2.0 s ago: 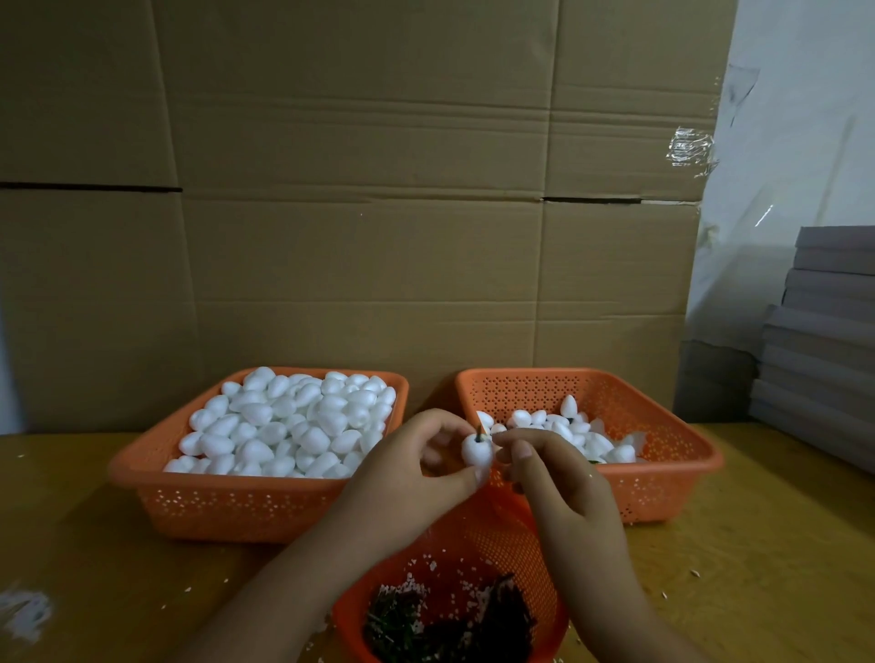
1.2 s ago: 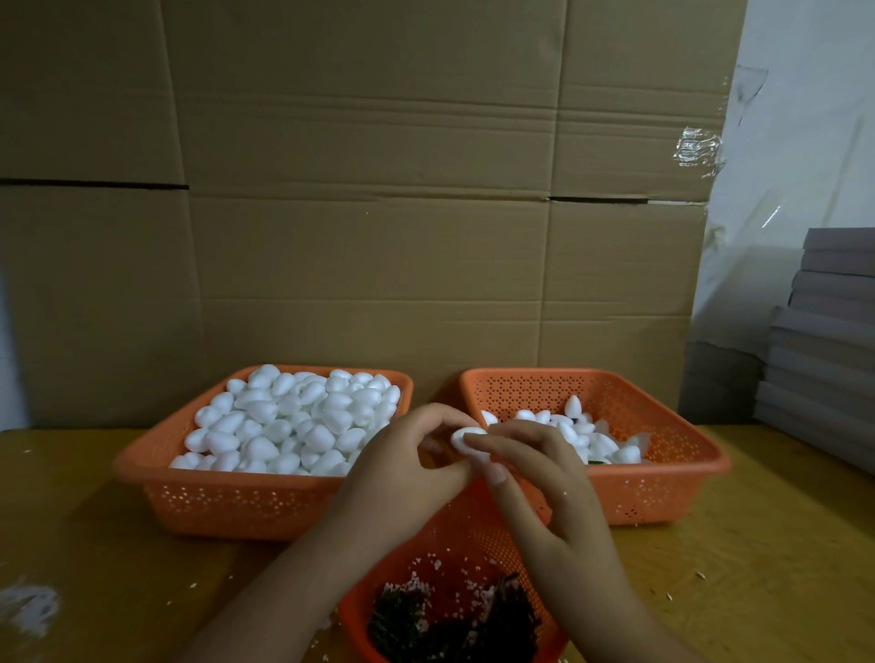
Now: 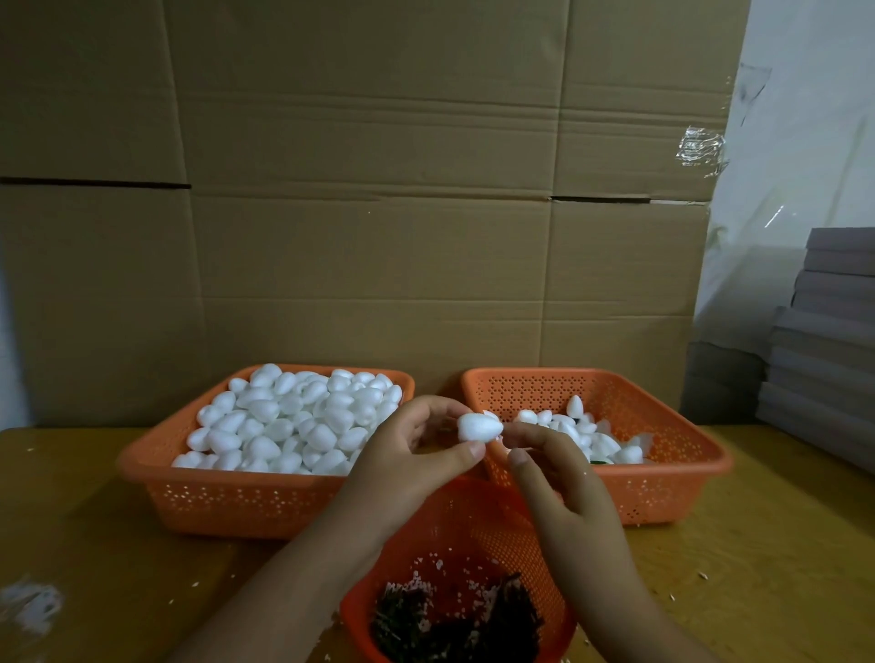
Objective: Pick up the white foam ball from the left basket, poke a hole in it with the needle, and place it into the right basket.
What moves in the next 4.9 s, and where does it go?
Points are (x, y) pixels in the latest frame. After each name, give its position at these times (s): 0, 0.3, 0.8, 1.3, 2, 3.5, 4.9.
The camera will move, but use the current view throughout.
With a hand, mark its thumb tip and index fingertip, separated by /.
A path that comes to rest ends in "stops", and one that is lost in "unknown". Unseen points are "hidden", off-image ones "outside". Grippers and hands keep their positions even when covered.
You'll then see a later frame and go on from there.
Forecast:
white foam ball with stem: (479, 428) (479, 445) (480, 442) (504, 451) (490, 450) (576, 410) hidden
left hand: (486, 445)/(482, 414) (492, 461)/(494, 435) (492, 453)/(500, 454) (506, 480)/(513, 432) (483, 427)/(501, 461) (447, 411)/(456, 406) (341, 407)/(346, 409)
right hand: (505, 449)/(491, 436) (477, 474)/(464, 425) (488, 470)/(489, 439) (531, 437)/(491, 447) (481, 469)/(479, 444) (572, 426)/(583, 391) (432, 623)/(415, 601)

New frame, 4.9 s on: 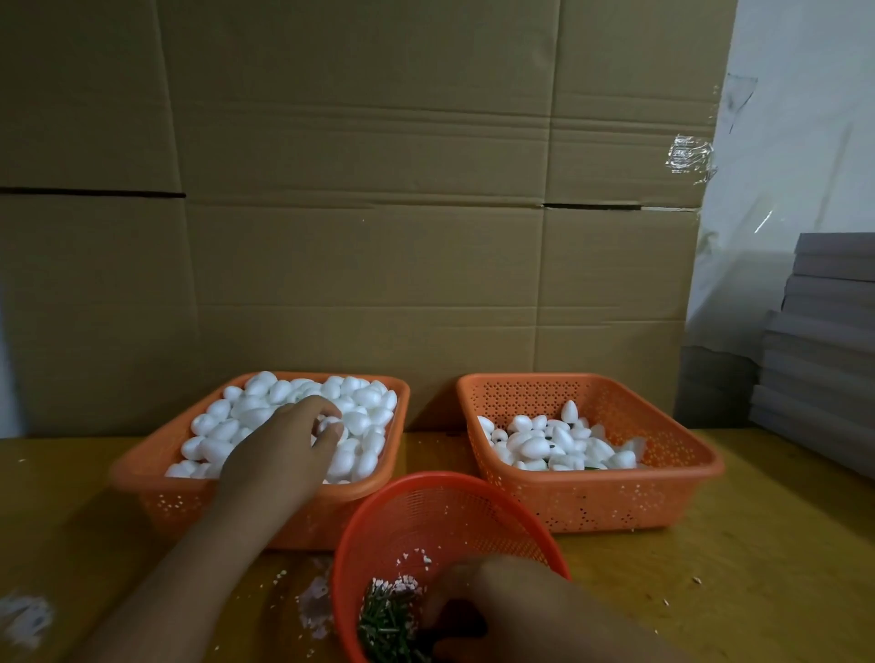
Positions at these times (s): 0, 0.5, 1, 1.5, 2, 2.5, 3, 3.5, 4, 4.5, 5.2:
white foam ball: (327, 427) (476, 490) (469, 487) (467, 481) (463, 479) (450, 481) (451, 481) (450, 478) (455, 470) (455, 470) (447, 474)
left hand: (335, 414)/(340, 417) (480, 490)/(478, 477) (483, 495)/(472, 477) (474, 455)/(463, 471) (462, 458)/(481, 473) (490, 499)/(479, 482) (453, 478)/(487, 479) (475, 468)/(500, 465) (463, 474)/(487, 430) (493, 463)/(476, 484) (436, 443)/(460, 465)
right hand: (426, 631)/(410, 609) (426, 604)/(408, 580) (426, 598)/(408, 589) (422, 606)/(399, 597) (423, 605)/(400, 592) (438, 557)/(428, 549) (424, 601)/(411, 587) (423, 600)/(413, 588) (423, 599)/(399, 591) (421, 595)/(396, 592) (424, 604)/(404, 600)

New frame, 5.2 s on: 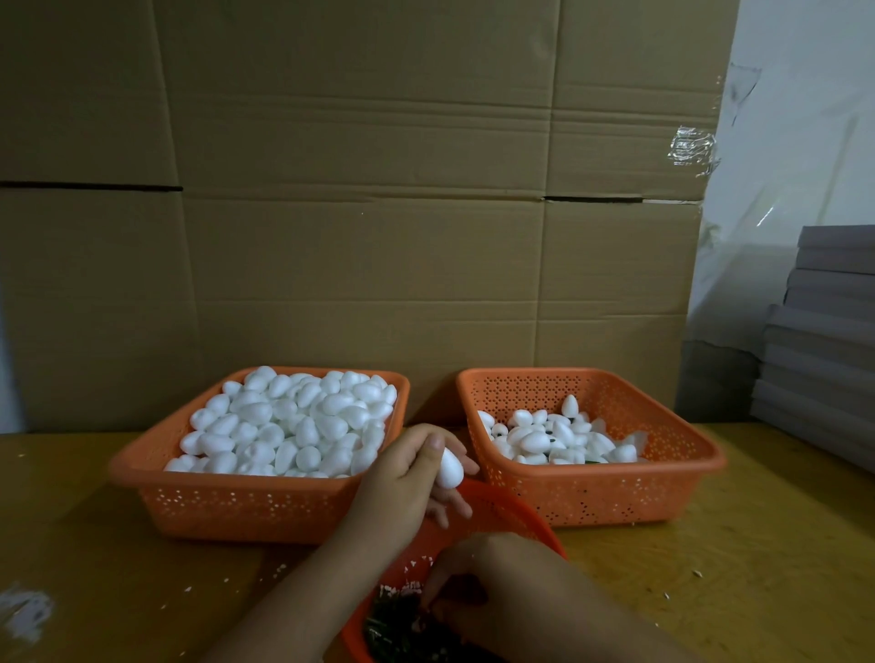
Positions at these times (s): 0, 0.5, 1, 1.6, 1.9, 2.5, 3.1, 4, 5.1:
white foam ball: (447, 468) (436, 464) (466, 460) (463, 459) (470, 462) (480, 465) (473, 456) (461, 432) (468, 431)
left hand: (435, 437)/(460, 459) (441, 425)/(445, 474) (486, 455)/(480, 455) (470, 450)/(468, 451) (470, 473)/(477, 437) (492, 458)/(476, 457) (468, 451)/(467, 443) (462, 430)/(474, 421) (468, 428)/(483, 421)
right hand: (424, 598)/(404, 593) (429, 600)/(404, 590) (426, 598)/(404, 590) (425, 602)/(400, 583) (424, 602)/(399, 583) (428, 591)/(401, 574) (453, 547)/(428, 504) (498, 458)/(488, 456) (500, 457)/(502, 453)

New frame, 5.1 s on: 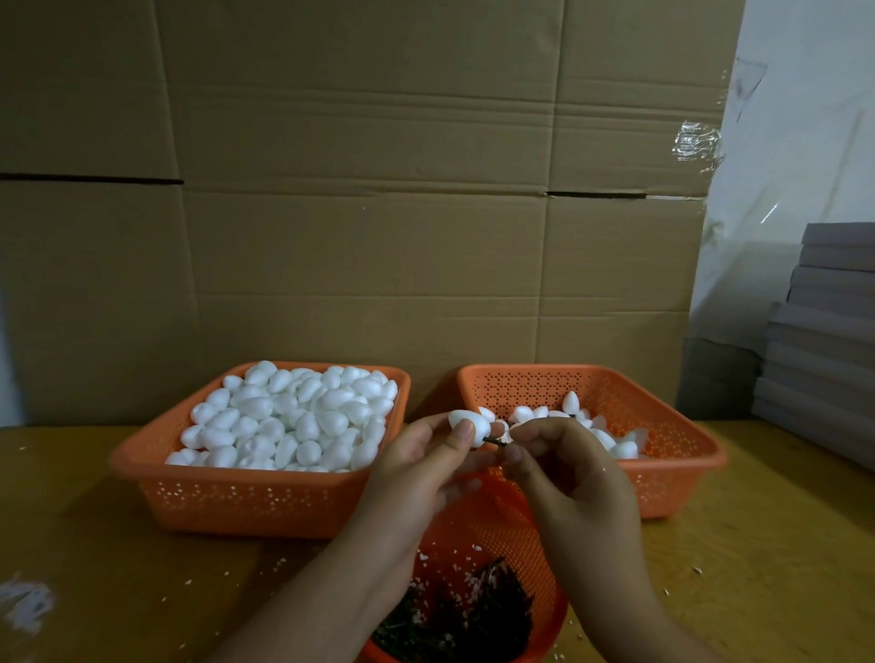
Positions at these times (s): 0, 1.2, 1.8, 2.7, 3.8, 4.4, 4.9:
white foam ball: (469, 427) (459, 406) (462, 419) (477, 433) (489, 433) (487, 441) (494, 445)
thin green needle-like stem: (495, 442) (491, 447) (502, 431) (496, 437) hidden hidden (520, 447)
left hand: (469, 423)/(484, 416) (460, 401)/(476, 399) (458, 407)/(480, 412) (475, 421)/(496, 429) (480, 427)/(479, 413) (495, 450)/(498, 426) (509, 468)/(501, 422)
right hand: (501, 452)/(502, 448) (490, 474)/(474, 420) (504, 442)/(501, 421) (506, 446)/(513, 430) (517, 441)/(510, 454) (519, 436)/(510, 458) (525, 435)/(517, 475)

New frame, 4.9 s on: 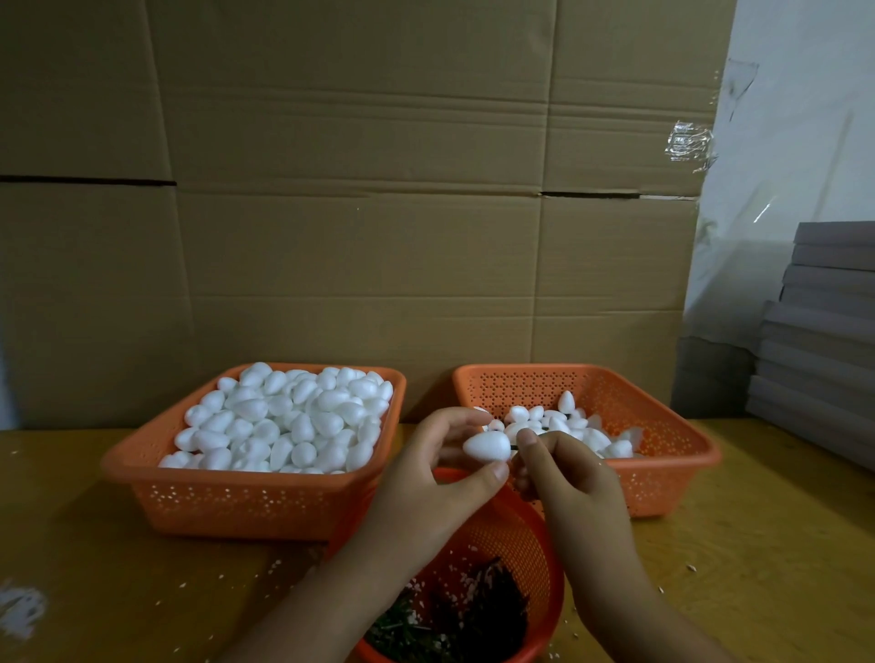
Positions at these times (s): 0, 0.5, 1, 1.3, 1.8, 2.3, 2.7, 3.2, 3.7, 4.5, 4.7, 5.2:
white foam ball: (488, 446) (481, 442) (495, 455) (493, 457) (490, 446) (487, 435) (487, 456) (490, 452) (488, 447) (473, 438) (478, 438) (470, 455)
thin green needle-like stem: (514, 447) hidden hidden hidden hidden hidden hidden (498, 437) (468, 441) (498, 443) (496, 445) (490, 450)
left hand: (504, 468)/(495, 422) (493, 446)/(496, 429) (505, 472)/(498, 421) (498, 457)/(503, 436) (509, 488)/(521, 450) (486, 447)/(484, 427) (504, 467)/(501, 446) (505, 461)/(497, 446) (504, 461)/(503, 444) (488, 452)/(494, 428) (490, 455)/(499, 422) (481, 471)/(489, 450)
right hand: (520, 435)/(512, 475) (507, 445)/(500, 459) (525, 434)/(523, 491) (518, 434)/(514, 483) (492, 447)/(487, 440) (517, 438)/(499, 453) (484, 457)/(459, 434) (514, 436)/(483, 423) (504, 438)/(487, 447) (500, 436)/(490, 434) (499, 439)/(478, 446) (477, 468)/(474, 443)

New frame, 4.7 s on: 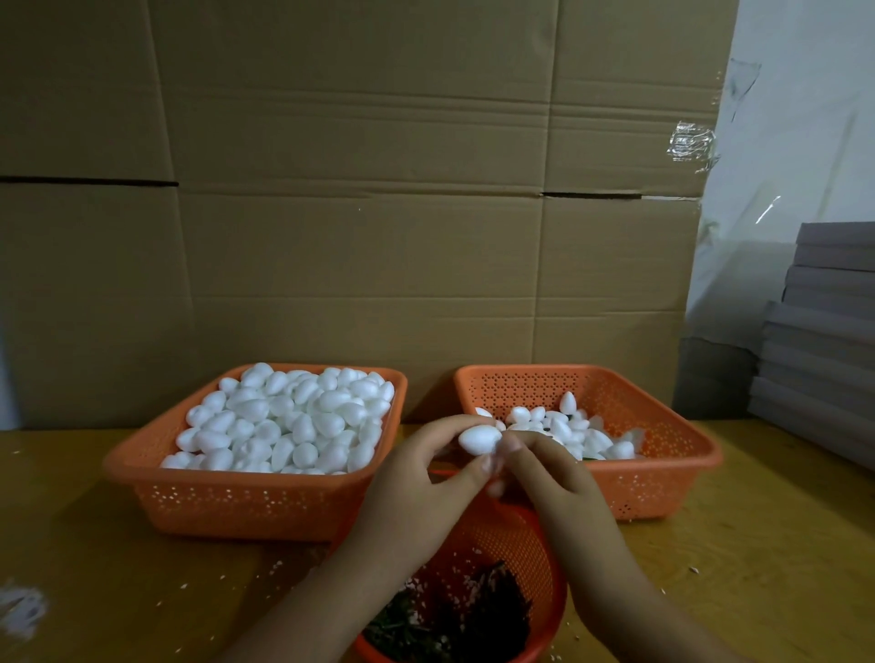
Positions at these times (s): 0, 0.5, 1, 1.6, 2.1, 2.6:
white foam ball: (480, 439) (471, 456) (484, 440) (486, 435) (527, 424) hidden
thin green needle-like stem: (498, 446) (492, 451) (461, 440) hidden hidden hidden
left hand: (492, 456)/(501, 423) (483, 473)/(490, 451) (494, 458)/(490, 427) (491, 453)/(493, 425) (479, 449)/(488, 417) (464, 411)/(484, 400)
right hand: (501, 441)/(480, 447) (479, 469)/(476, 444) (501, 437)/(474, 459) (506, 433)/(478, 443) (520, 438)/(537, 423) (577, 410)/(571, 388)

